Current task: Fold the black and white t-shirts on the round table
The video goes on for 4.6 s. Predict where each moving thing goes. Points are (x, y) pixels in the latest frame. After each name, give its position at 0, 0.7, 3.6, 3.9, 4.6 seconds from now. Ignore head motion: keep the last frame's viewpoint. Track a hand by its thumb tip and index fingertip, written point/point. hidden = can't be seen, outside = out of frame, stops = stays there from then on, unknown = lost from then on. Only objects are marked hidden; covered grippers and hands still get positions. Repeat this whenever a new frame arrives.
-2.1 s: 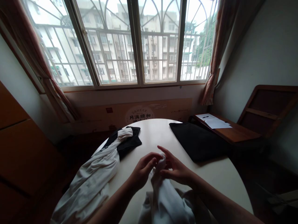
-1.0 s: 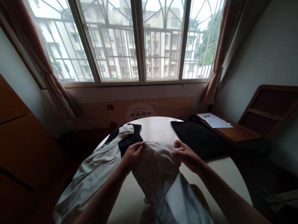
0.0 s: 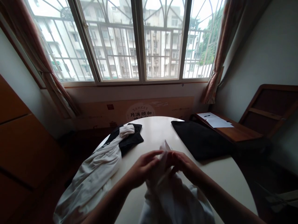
white t-shirt: (171, 194) (181, 192) hidden (173, 126) (163, 166)
left hand: (162, 160)/(166, 154) (159, 169)/(162, 149) unknown
right hand: (172, 153)/(164, 162) (185, 170)/(181, 168) unknown

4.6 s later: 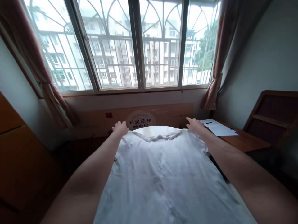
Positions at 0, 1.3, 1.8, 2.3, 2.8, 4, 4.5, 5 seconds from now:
white t-shirt: (165, 180) (165, 175) (164, 183) (164, 183) (164, 183) outside outside (160, 176)
left hand: (129, 127)/(125, 123) (147, 140)/(150, 138) (150, 136)/(147, 133) (141, 166)/(145, 153) outside outside (168, 202)/(169, 186) (193, 145)/(190, 143)
right hand: (187, 124)/(187, 118) (174, 139)/(171, 139) (169, 137)/(167, 130) (219, 153)/(213, 144) outside outside (248, 177)/(250, 154) unknown

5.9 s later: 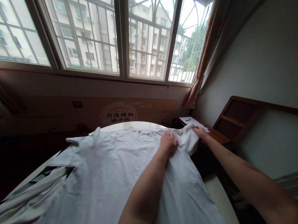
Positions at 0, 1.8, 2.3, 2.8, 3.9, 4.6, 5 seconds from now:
white t-shirt: (126, 177) (130, 171) (128, 170) (125, 168) (129, 168) stops
left hand: (178, 141)/(173, 133) (172, 130)/(172, 131) (165, 130)/(164, 125) (157, 134)/(156, 129) (175, 139)/(176, 140) (180, 143)/(177, 136) (180, 141)/(177, 135)
right hand: (192, 128)/(191, 130) (189, 139)/(185, 133) (190, 155)/(184, 139) (189, 156)/(184, 145) (180, 158)/(180, 160) (185, 169)/(181, 157) (186, 166)/(181, 158)

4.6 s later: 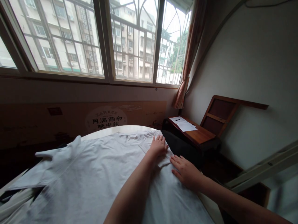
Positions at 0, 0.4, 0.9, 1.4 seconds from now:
left hand: (168, 145)/(165, 138) (168, 143)/(166, 137) (140, 131)/(146, 128) (155, 139)/(155, 141)
right hand: (173, 170)/(169, 160) (174, 168)/(169, 160) (154, 139)/(154, 132) (159, 137)/(159, 132)

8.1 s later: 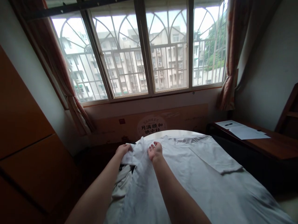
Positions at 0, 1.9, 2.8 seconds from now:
white t-shirt: (182, 180) (175, 187) (180, 177)
left hand: (130, 145)/(130, 148) (140, 171)/(143, 158) (151, 134)/(148, 133)
right hand: (155, 143)/(153, 142) (180, 133)/(180, 132) (162, 142)/(159, 143)

